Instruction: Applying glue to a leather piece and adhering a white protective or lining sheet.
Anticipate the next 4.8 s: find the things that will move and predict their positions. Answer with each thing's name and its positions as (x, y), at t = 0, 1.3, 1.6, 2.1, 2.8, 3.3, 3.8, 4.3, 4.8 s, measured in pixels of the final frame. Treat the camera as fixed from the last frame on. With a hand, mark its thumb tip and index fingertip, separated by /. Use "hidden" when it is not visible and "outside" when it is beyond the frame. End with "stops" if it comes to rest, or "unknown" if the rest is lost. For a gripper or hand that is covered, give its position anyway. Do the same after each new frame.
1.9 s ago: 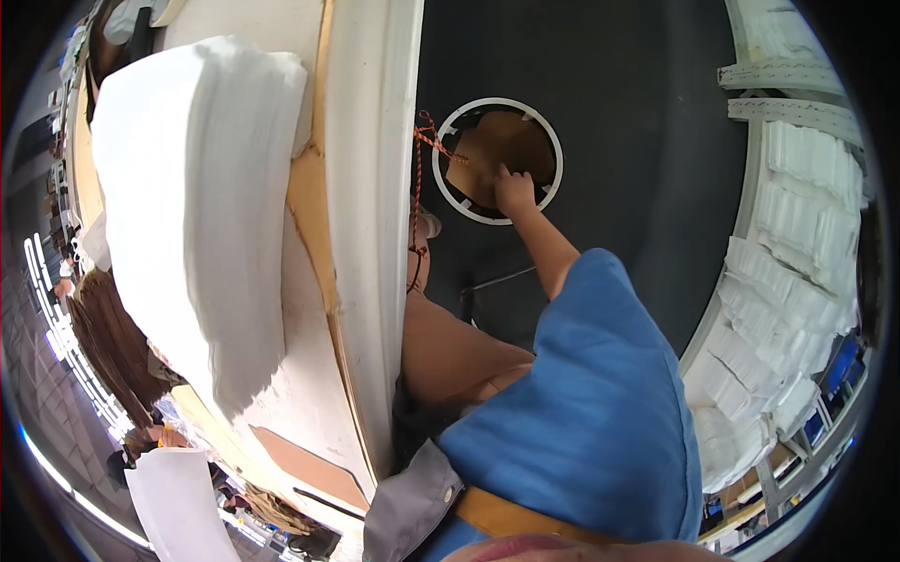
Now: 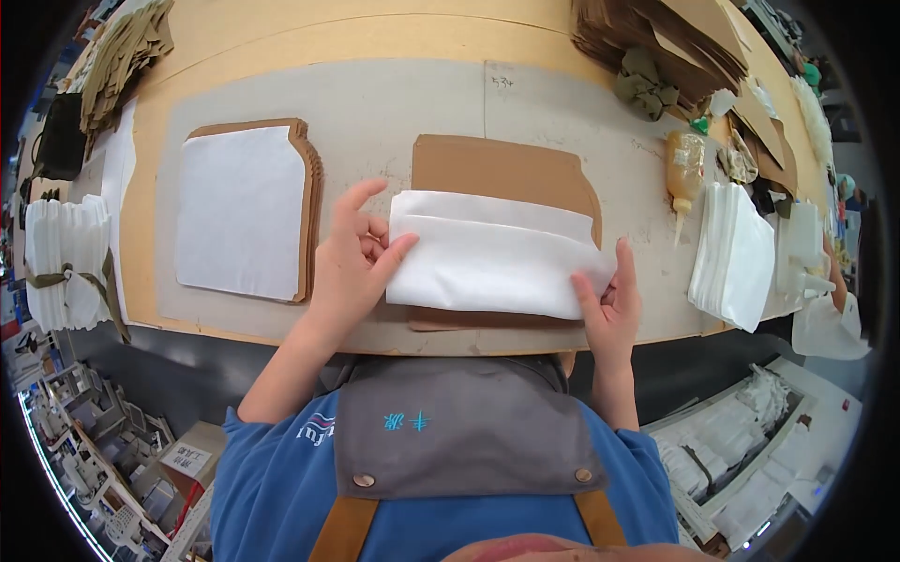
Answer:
white lining sheet: (495, 256) (505, 208) (497, 211) (497, 214) (495, 212) (532, 218) (526, 176) (503, 218) (503, 237)
left hand: (408, 239)/(383, 188) (425, 190)/(428, 177) (412, 190)/(416, 175) (411, 189)/(417, 176) (396, 189)/(382, 157) (540, 193)/(557, 172) (527, 238)/(547, 207) (401, 280)/(423, 254) (397, 316)/(428, 304)
right hand: (576, 278)/(605, 238) (589, 224)/(586, 205) (585, 219)/(583, 197) (580, 218)/(577, 200) (574, 222)/(574, 204) (566, 231)/(571, 206) (571, 247)/(582, 204) (584, 289)/(584, 268) (592, 315)/(574, 296)

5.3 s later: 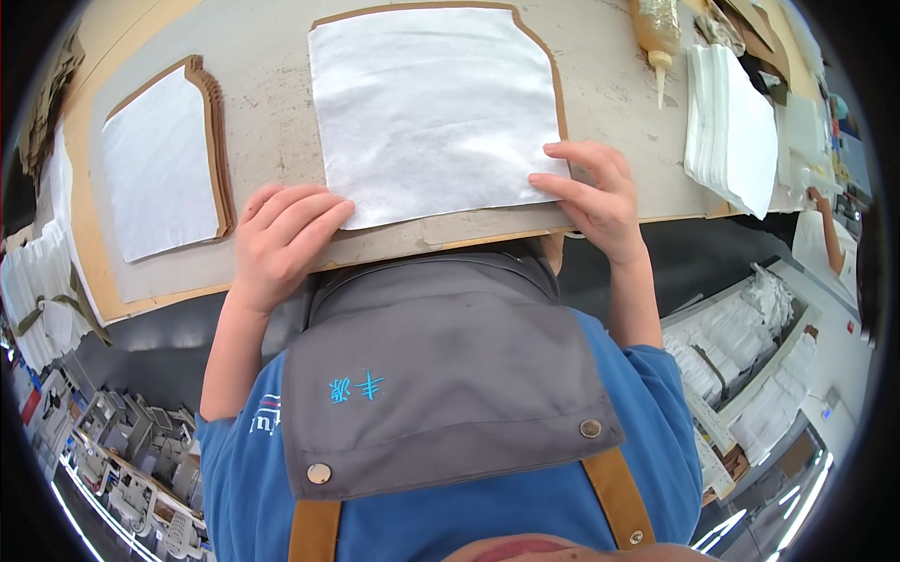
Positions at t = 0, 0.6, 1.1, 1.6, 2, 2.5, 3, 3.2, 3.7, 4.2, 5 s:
left hand: (325, 221)/(343, 207) (337, 227)/(347, 193) (485, 238)/(521, 164) (489, 178)/(534, 138) (446, 57)/outside (395, 124)/(350, 52) (367, 229)/(318, 160) (377, 234)/(349, 161) (364, 213)/(313, 132) (361, 104)/(326, 42) (325, 59)/(312, 28)
right hand: (561, 193)/(537, 178) (546, 216)/(535, 184) (580, 211)/(585, 169) (554, 237)/(542, 201) (555, 242)/(545, 206) (560, 238)/(551, 198) (524, 177)/(549, 108) (388, 246)/(382, 151) (523, 156)/(581, 86) (453, 89)/(482, 20) (540, 146)/(584, 93)

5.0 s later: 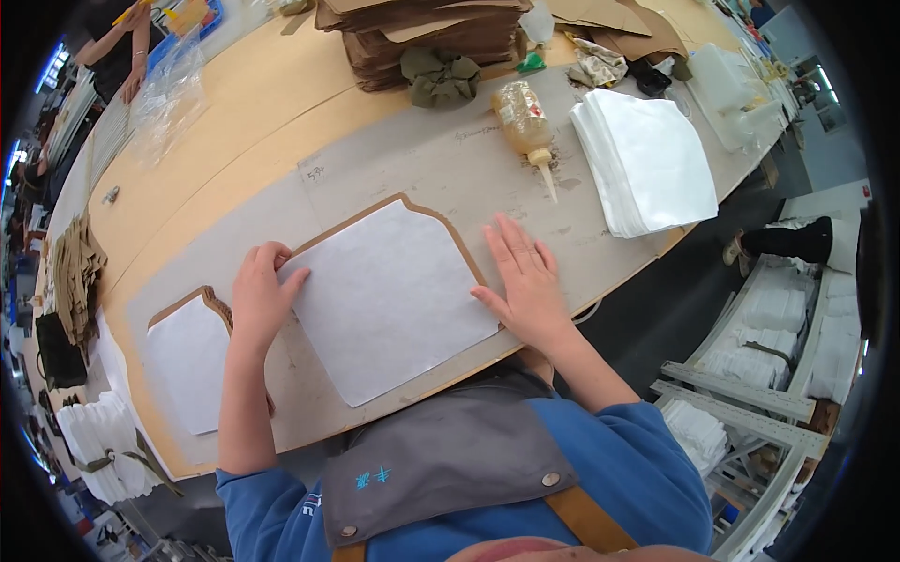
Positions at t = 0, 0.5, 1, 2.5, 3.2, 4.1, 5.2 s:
white lining sheet: (390, 298) (382, 295) (366, 311) (256, 365) (209, 362) stops
brown leather piece: (392, 294) (386, 291) (370, 306) (258, 360) (210, 358) stops
left hand: (299, 274)/(281, 251) (295, 283)/(301, 280) (240, 314)/(253, 293) (209, 379)/(210, 370) (171, 358)/(165, 350) (281, 369)/(279, 358) (332, 361)/(321, 336)
right hand: (472, 291)/(490, 228) (455, 246)/(464, 191) (428, 229)/(421, 211) (327, 325)/(319, 318) (249, 339)/(246, 333) (397, 5)/outside (369, 59)/(350, 51)

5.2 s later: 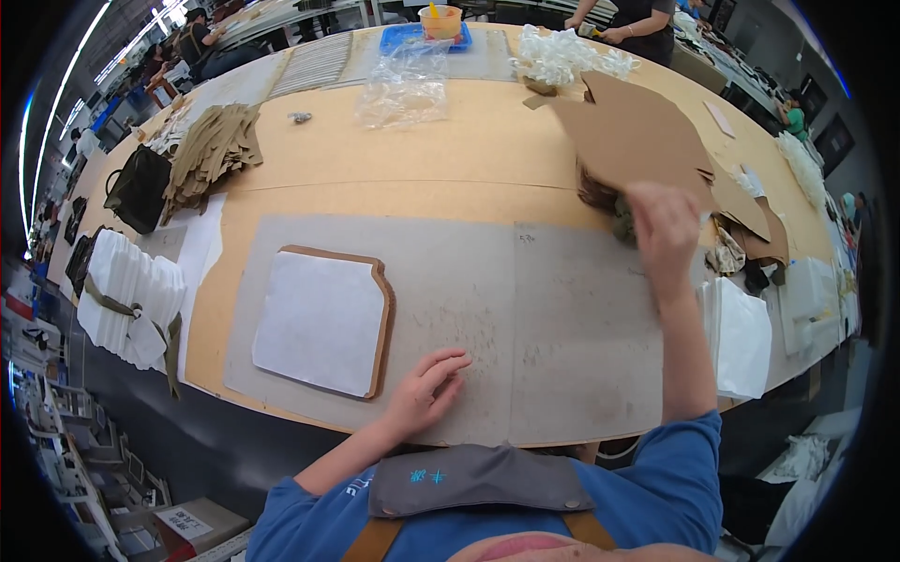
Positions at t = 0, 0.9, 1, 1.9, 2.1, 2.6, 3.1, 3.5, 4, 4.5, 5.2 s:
brown leather piece: (636, 138) (556, 322) (556, 320) (528, 339) stops
amber glue squeeze bottle: (673, 285) (673, 285) (673, 285) (694, 283) (679, 337) (654, 321) (639, 316) (640, 316) (635, 316) (620, 314) (573, 307)
left hand: (457, 385)/(467, 362) (500, 403)/(515, 367) (500, 400)/(515, 369) (485, 403)/(509, 394) (477, 409)/(501, 399) (468, 420)/(487, 404) (456, 380)/(467, 353) (454, 381)/(466, 352) (454, 380)/(467, 353) (455, 380)/(468, 354) (462, 382)/(474, 355)
right hand: (638, 200)/(635, 189) (625, 530)/(589, 531) (585, 443)/(592, 436) (704, 280)/(685, 281) (678, 352)/(664, 313) (659, 333)/(650, 300) (630, 322)/(639, 306) (628, 337)/(654, 300) (625, 337)/(641, 305) (611, 330)/(630, 304) (563, 331)/(587, 292)

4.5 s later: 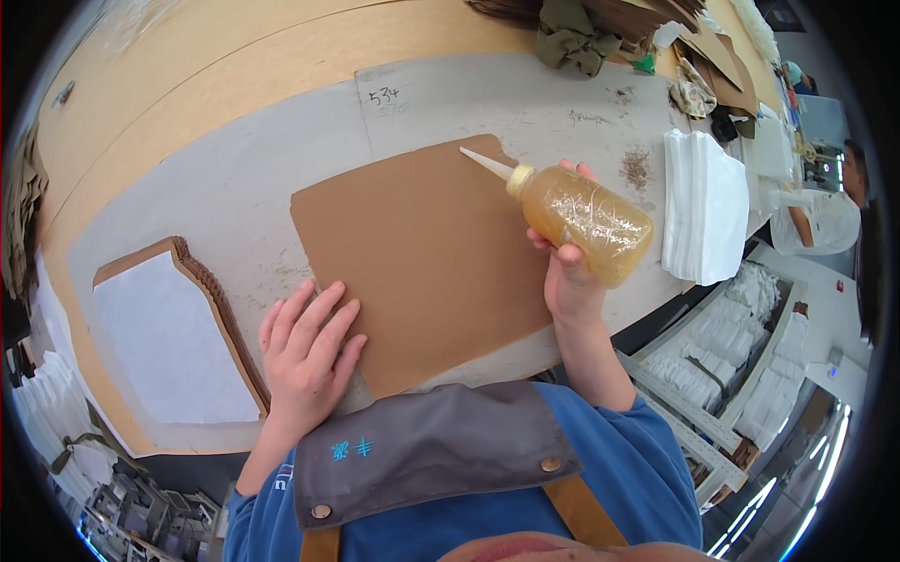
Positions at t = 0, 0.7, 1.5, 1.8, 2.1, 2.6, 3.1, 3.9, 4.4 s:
amber glue squeeze bottle: (582, 221) (496, 229) (417, 284) (516, 260) (570, 244) (446, 177) (404, 180) (429, 293) (435, 359)
left hand: (349, 340)/(348, 306) (359, 340)/(357, 306) (359, 339)/(359, 306) (353, 340)/(353, 308) (351, 339)/(351, 308) (322, 384)/(318, 369) (310, 396)/(311, 387) (309, 393)/(309, 384) (332, 399)/(311, 384)
right hand: (570, 253)/(579, 166) (485, 275)/(507, 158) (418, 341)/(439, 214) (473, 294)/(522, 194) (504, 281)/(565, 185) (455, 235)/(428, 114) (408, 235)/(392, 121) (489, 351)/(398, 231) (504, 397)/(409, 296)

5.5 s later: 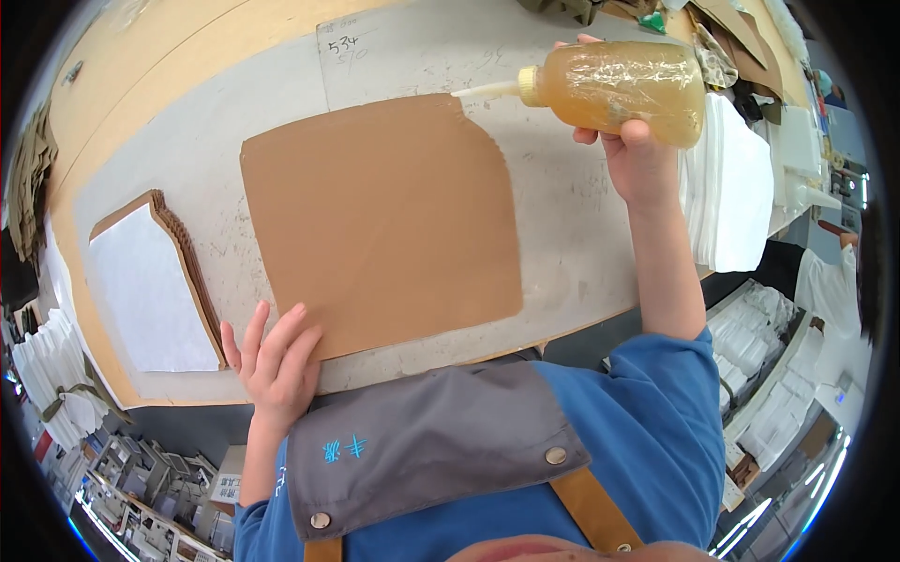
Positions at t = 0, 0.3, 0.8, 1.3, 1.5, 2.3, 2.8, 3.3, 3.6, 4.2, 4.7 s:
amber glue squeeze bottle: (619, 90) (600, 88) (608, 99) (608, 103) (624, 115) (641, 144) (642, 165) (647, 202) (644, 237) (637, 284) (659, 302)
left hand: (299, 342)/(312, 332) (287, 364)/(291, 353) (291, 365)/(291, 352) (291, 365)/(296, 350) (293, 365)/(296, 350) (291, 366)/(295, 350) (300, 366)/(293, 349) (301, 365)/(293, 347) (298, 361)/(290, 344) (291, 345)/(286, 313) (386, 325)/(396, 314)
right hand: (641, 128)/(592, 43) (614, 130)/(571, 37) (605, 159)/(560, 43) (609, 173)/(569, 51) (630, 189)/(587, 60) (648, 211)/(601, 83) (648, 231)/(607, 103) (651, 279)/(610, 144) (655, 315)/(615, 189) (656, 360)/(612, 246) (679, 355)/(640, 247)

